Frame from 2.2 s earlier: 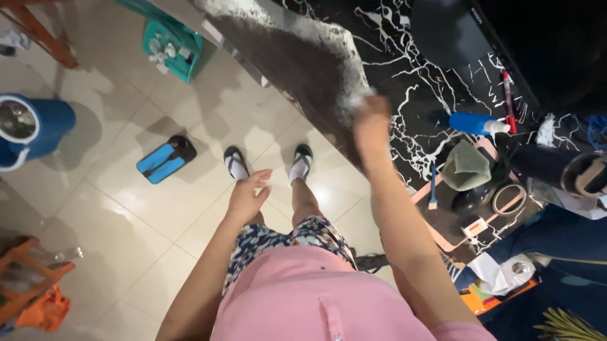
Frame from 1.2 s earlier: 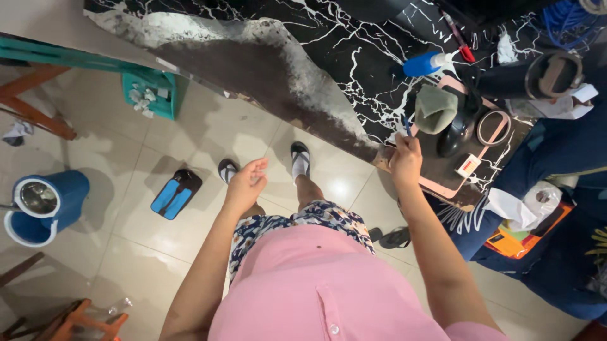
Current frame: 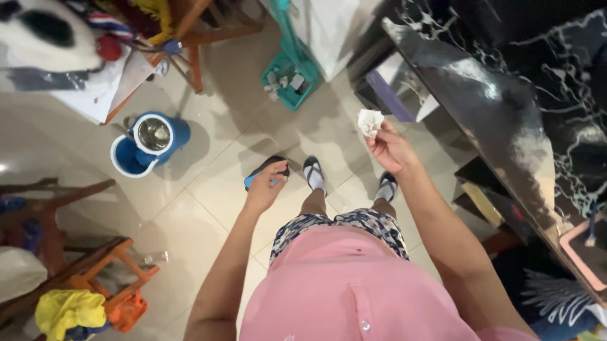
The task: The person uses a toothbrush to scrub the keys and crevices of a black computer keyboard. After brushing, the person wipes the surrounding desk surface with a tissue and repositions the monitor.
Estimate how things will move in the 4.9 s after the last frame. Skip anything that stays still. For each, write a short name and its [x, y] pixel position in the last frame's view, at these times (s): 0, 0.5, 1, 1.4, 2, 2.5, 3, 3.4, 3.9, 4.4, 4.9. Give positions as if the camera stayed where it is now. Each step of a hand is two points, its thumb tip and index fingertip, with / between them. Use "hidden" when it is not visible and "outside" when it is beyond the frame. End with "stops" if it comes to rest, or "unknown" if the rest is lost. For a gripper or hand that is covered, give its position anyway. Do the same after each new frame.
crumpled white tissue: [370, 121] [282, 89] hidden hidden hidden hidden hidden hidden hidden hidden hidden
left hand: [284, 180]/[283, 163] [252, 177]/[249, 161] [264, 154]/[265, 140] [349, 138]/[358, 123] [500, 167]/[507, 150] [509, 168]/[516, 150] [535, 116]/[547, 89] outside outside outside outside
right hand: [374, 128]/[369, 116] [290, 95]/[284, 83] [358, 127]/[358, 117] [516, 191]/[521, 183] outside outside outside outside outside outside outside

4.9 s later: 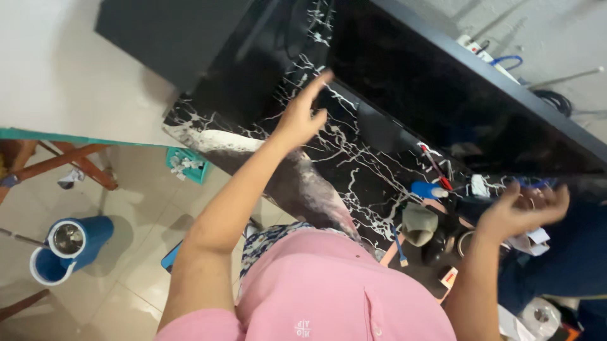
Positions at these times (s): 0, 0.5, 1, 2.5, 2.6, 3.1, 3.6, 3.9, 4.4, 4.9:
black computer tower: [209, 57] [209, 57] [237, 51] [303, 158] stops
blue spray bottle: [428, 190] [428, 190] [428, 190] [428, 190] [428, 190] [428, 190] [428, 190] [428, 190] [414, 179] [421, 208]
left hand: [322, 113]/[327, 76] [137, 53]/[135, 39] [215, 105]/[189, 66] [278, 247]/[272, 206] [276, 251]/[275, 213] [294, 257]/[302, 227] [345, 255]/[347, 227] [350, 260]/[347, 232] [333, 268]/[325, 242] [279, 224]/[278, 203]
right hand: [503, 186]/[548, 186] [273, 146]/[287, 112] [245, 108]/[290, 71] [369, 197]/[383, 179] [371, 221]/[382, 207] [429, 246]/[445, 233] [431, 235]/[437, 225] [417, 193]/[430, 177] [406, 174]/[418, 162] [405, 200]/[419, 163]

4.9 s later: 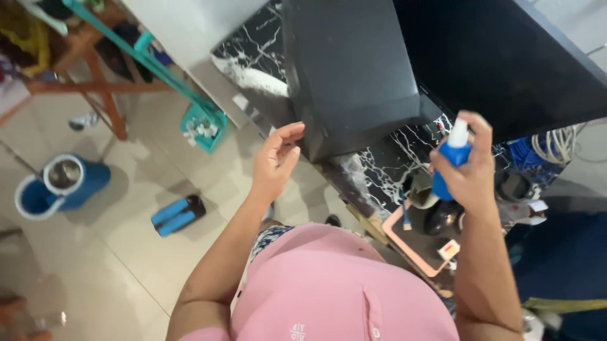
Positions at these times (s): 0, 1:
blue spray bottle: [451, 161] [426, 42]
left hand: [296, 151]/[300, 129] [258, 140]/[270, 120]
right hand: [435, 153]/[463, 113] [430, 54]/[445, 29]

